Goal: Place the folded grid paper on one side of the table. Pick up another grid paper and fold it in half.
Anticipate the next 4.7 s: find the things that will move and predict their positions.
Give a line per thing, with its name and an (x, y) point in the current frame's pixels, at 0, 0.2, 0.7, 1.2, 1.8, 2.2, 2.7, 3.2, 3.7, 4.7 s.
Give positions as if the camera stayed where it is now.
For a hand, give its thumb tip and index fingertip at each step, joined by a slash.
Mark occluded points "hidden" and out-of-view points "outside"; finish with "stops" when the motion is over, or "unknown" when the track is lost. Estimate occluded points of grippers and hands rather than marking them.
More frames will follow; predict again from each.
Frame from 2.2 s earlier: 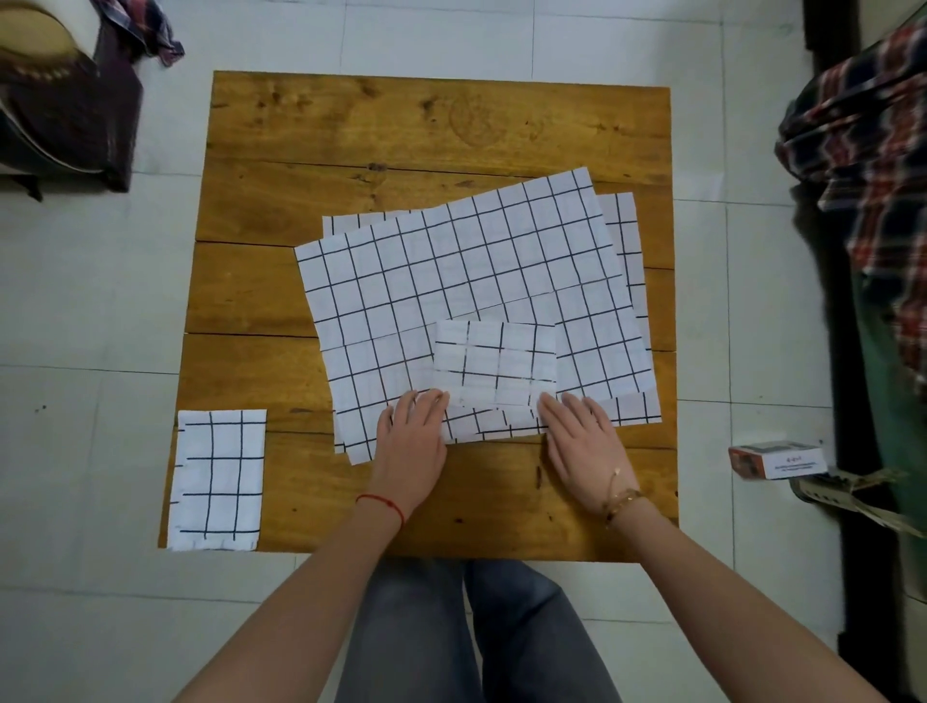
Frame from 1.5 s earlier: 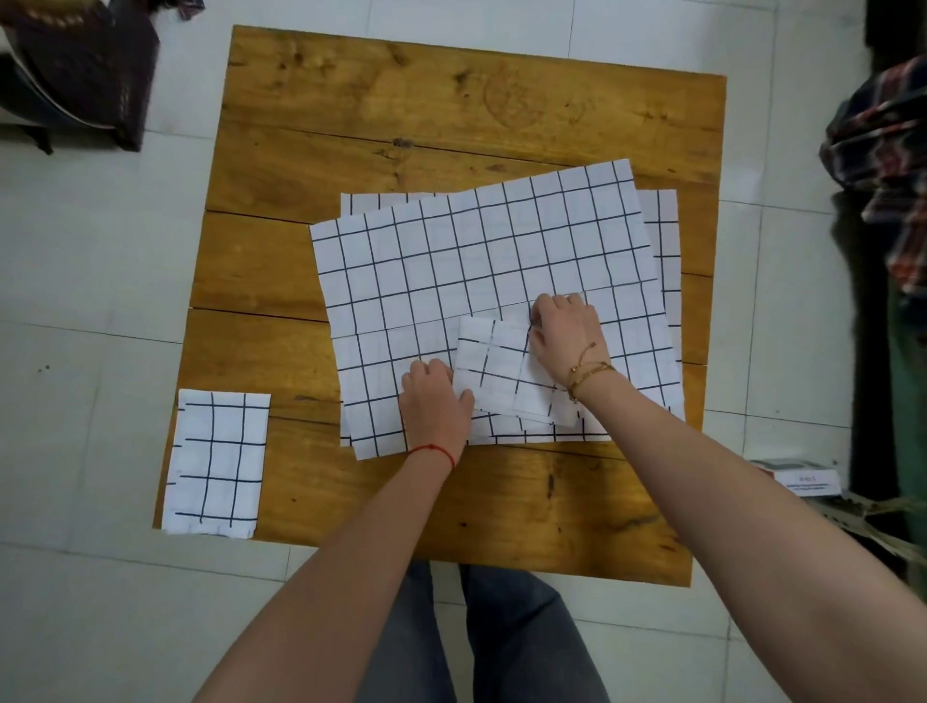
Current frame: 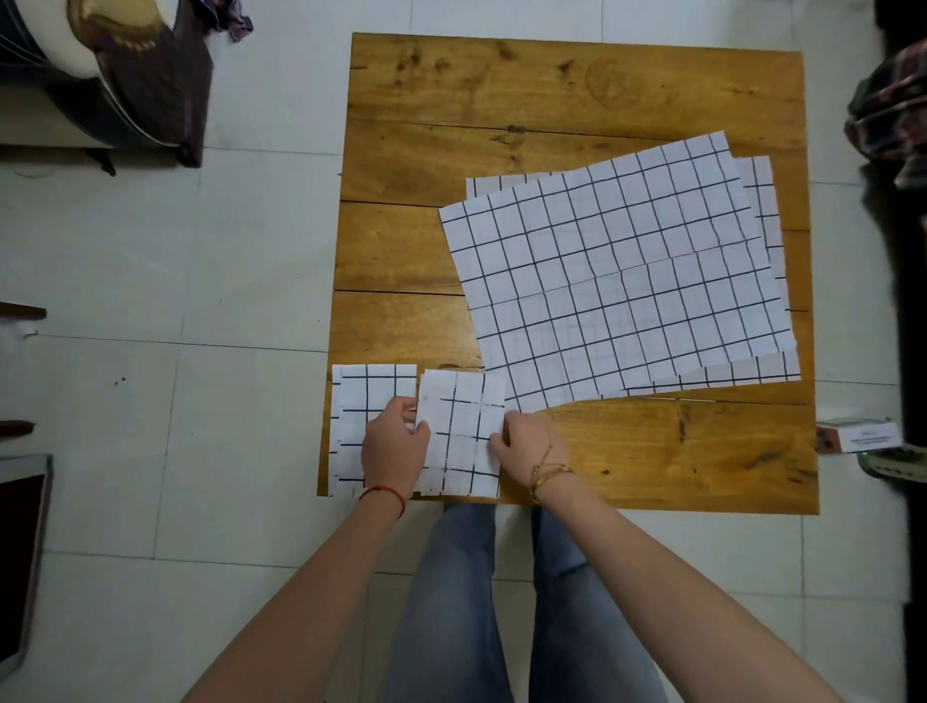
white grid paper: (614, 272) (614, 272) (614, 275) (644, 263) (709, 255) (734, 260) (781, 302) outside outside (679, 269)
white grid paper: (765, 225) (765, 225) (765, 225) (781, 188) (830, 169) (726, 168) stops
left hand: (421, 419)/(411, 400) (423, 408)/(417, 393) (493, 385)/(507, 363) (552, 341)/(568, 326) (672, 312)/(671, 319) (708, 316)/(692, 323) (819, 238)/(780, 229) outside outside (587, 139)/(589, 136)
right hand: (496, 427)/(505, 436) (522, 400)/(529, 405) (539, 388)/(549, 380) (633, 350)/(630, 358) (742, 335)/(738, 353) (748, 348)/(740, 319) outside outside outside (849, 155)/(842, 171)

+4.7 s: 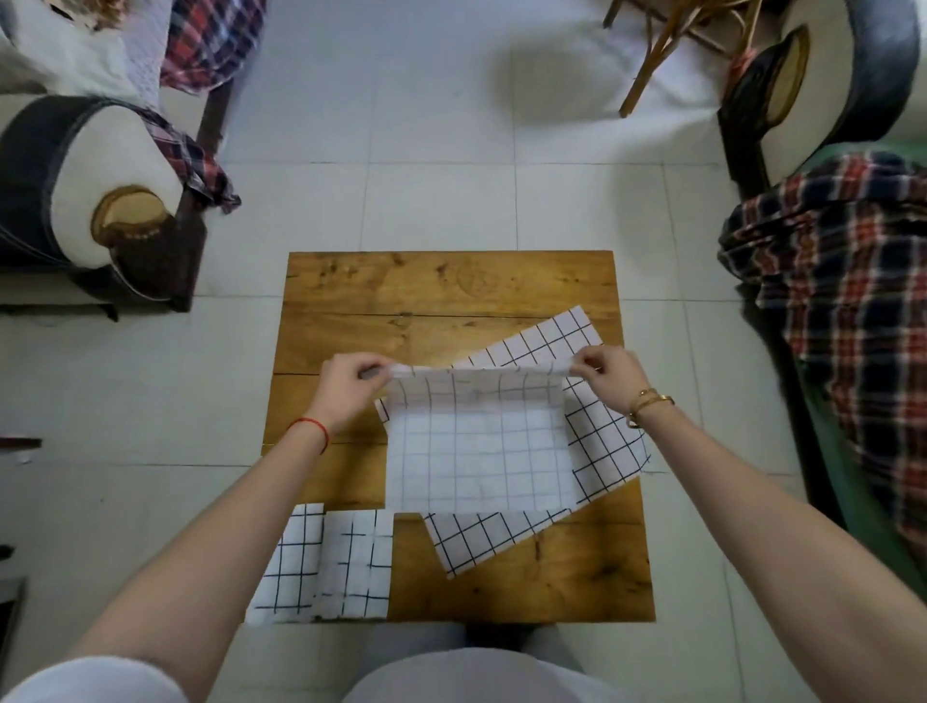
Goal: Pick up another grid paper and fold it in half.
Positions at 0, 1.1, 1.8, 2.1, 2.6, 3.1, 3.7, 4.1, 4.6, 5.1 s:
white grid paper: (478, 442) (474, 448) (481, 434) (480, 434) (480, 434) (480, 434) (480, 435) (453, 435) (475, 439) (482, 438)
left hand: (393, 371)/(398, 366) (390, 397)/(388, 413) (399, 391)/(390, 393) (410, 410)/(406, 379) (413, 417)/(407, 383) (404, 419)/(401, 389) (404, 426)/(393, 430) (402, 418)/(403, 401) (488, 427)/(475, 388) (446, 437)/(447, 401)
right hand: (573, 367)/(573, 376) (552, 383)/(556, 388) (556, 368)/(568, 373) (467, 391)/(464, 368) (471, 408)/(470, 379) (542, 402)/(553, 376) (482, 444)/(487, 402) (447, 443)/(454, 398) (504, 410)/(497, 408) (524, 421)/(525, 427)

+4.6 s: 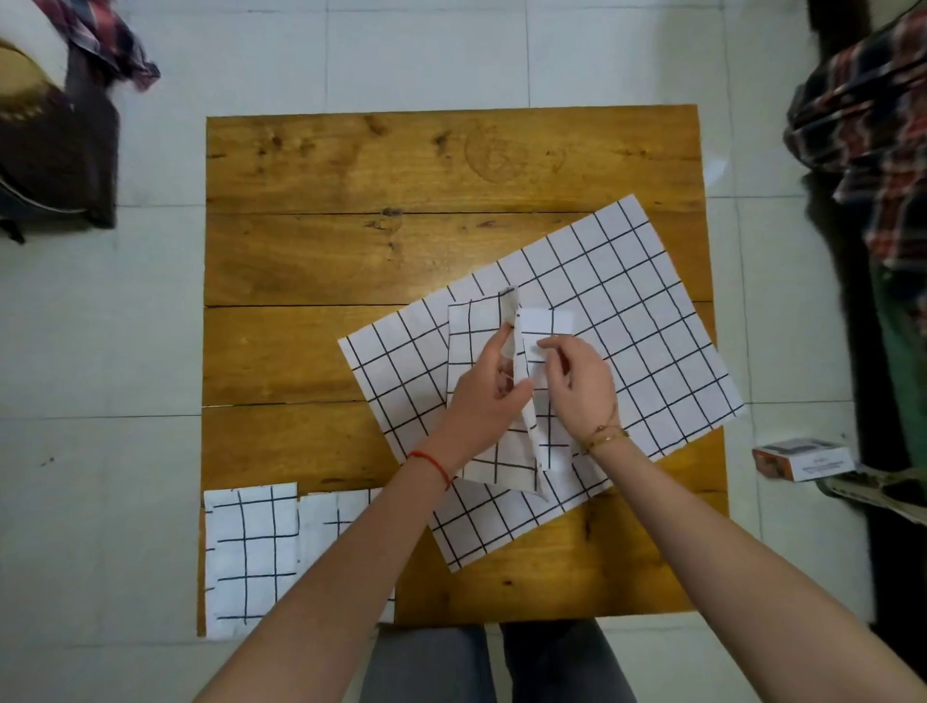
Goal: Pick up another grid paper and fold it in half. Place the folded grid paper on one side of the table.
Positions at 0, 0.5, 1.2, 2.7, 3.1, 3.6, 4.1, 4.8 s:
white grid paper: (507, 391) (514, 389) (509, 391) (514, 393) (513, 390) (516, 378) (514, 367) (529, 426)
left hand: (532, 378)/(509, 320) (465, 390)/(465, 339) (453, 392)/(465, 318) (441, 442)/(448, 423) (458, 396)/(446, 391) (454, 373)/(442, 357) (463, 355)/(444, 319) (474, 389)/(464, 391)
right hand: (551, 349)/(538, 346) (574, 364)/(576, 372) (494, 359)/(492, 314) (564, 349)/(560, 330) (573, 377)/(581, 382) (578, 366)/(584, 372) (572, 368)/(588, 347) (586, 380)/(587, 386)

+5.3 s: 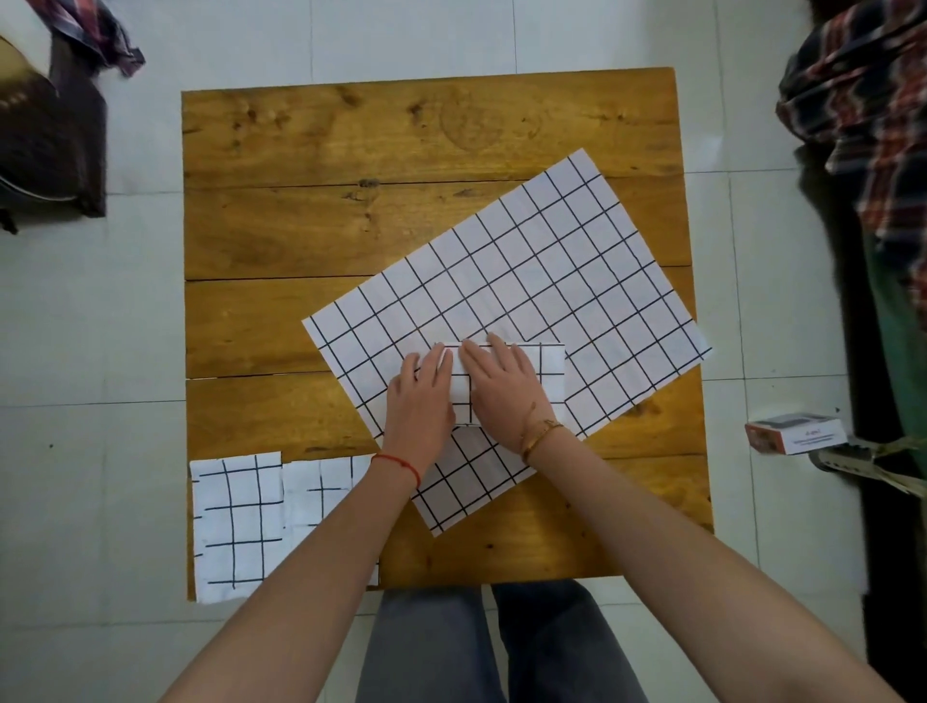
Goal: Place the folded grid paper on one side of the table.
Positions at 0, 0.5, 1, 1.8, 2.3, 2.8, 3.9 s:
white grid paper: (500, 384) (500, 384) (500, 384) (497, 390) (461, 463) (430, 519) (427, 518)
white grid paper: (504, 325) (504, 325) (504, 325) (504, 325) (504, 325) (504, 325) (509, 241)
left hand: (442, 400)/(446, 348) (432, 411)/(445, 362) (433, 465)/(439, 418) (445, 408)/(433, 405) (409, 437)/(392, 416) (390, 463)/(400, 450) (392, 392)/(410, 363)
right hand: (479, 390)/(465, 343) (565, 401)/(567, 358) (518, 463)/(509, 423) (509, 350)/(510, 339) (491, 445)/(501, 451) (461, 513)/(476, 517) (524, 357)/(522, 335)

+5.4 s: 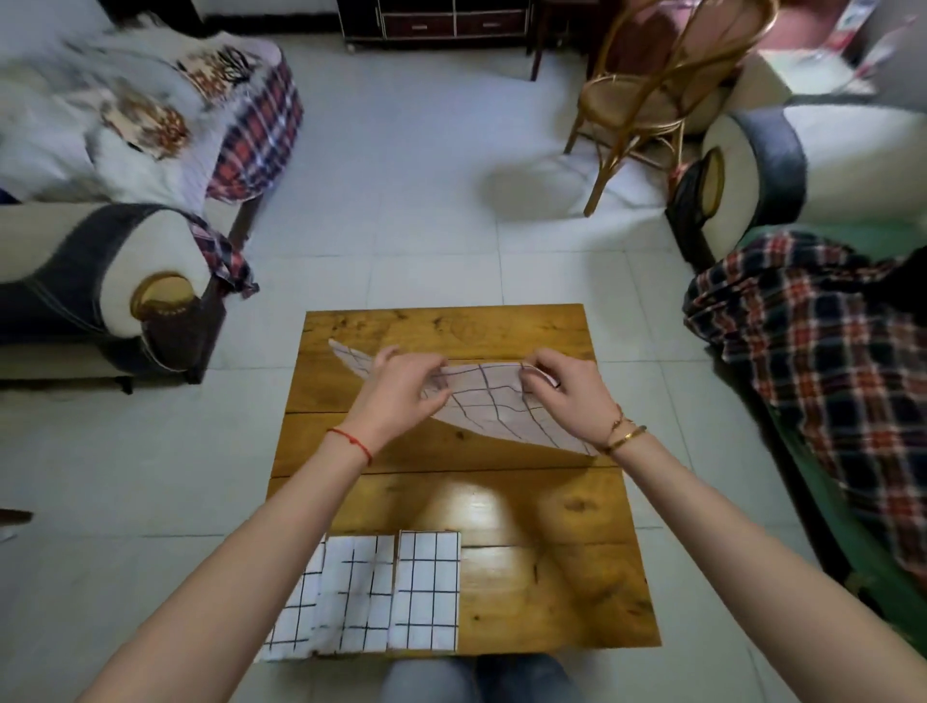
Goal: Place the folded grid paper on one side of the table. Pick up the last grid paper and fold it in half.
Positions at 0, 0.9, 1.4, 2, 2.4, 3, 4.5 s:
white grid paper: (485, 403) (497, 417) (450, 413) (436, 401) (431, 397) (442, 428) (450, 442)
left hand: (451, 385)/(450, 373) (390, 355)/(388, 346) (362, 295)/(367, 290) (359, 320)/(367, 317) (352, 334)/(362, 327) (371, 447)/(381, 446) (389, 393)/(384, 403)
right hand: (527, 371)/(526, 385) (617, 335)/(646, 356) (551, 289)/(576, 298) (527, 318)/(531, 332) (529, 332)/(525, 343) (525, 437)/(515, 439) (518, 381)/(527, 401)

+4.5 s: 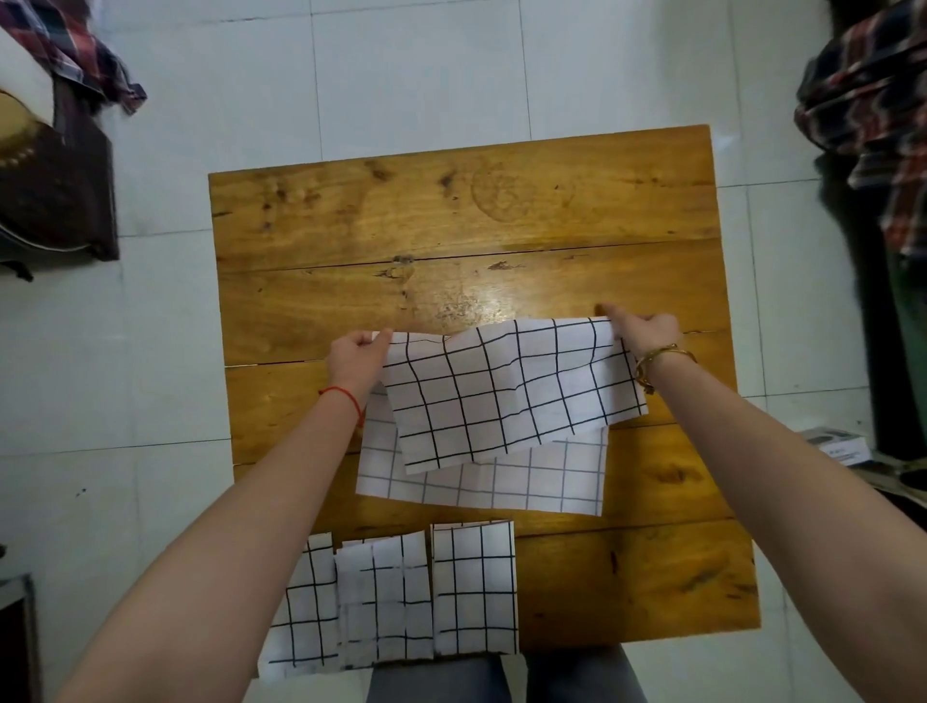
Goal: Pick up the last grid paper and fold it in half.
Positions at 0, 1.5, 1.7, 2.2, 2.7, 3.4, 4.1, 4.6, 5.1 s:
left hand: (388, 328)/(383, 346) (408, 364)/(395, 329) (427, 373)/(407, 322) (434, 375)/(405, 320) (437, 374)/(403, 323) (400, 391)/(383, 390) (425, 410)/(408, 384) (465, 403)/(447, 337) (435, 424)/(448, 416)
right hand: (602, 300)/(615, 334) (571, 330)/(592, 304) (480, 360)/(475, 313) (481, 360)/(479, 317) (595, 336)/(611, 300) (507, 407)/(511, 346) (470, 418)/(474, 349) (488, 391)/(493, 322) (460, 390)/(465, 313)

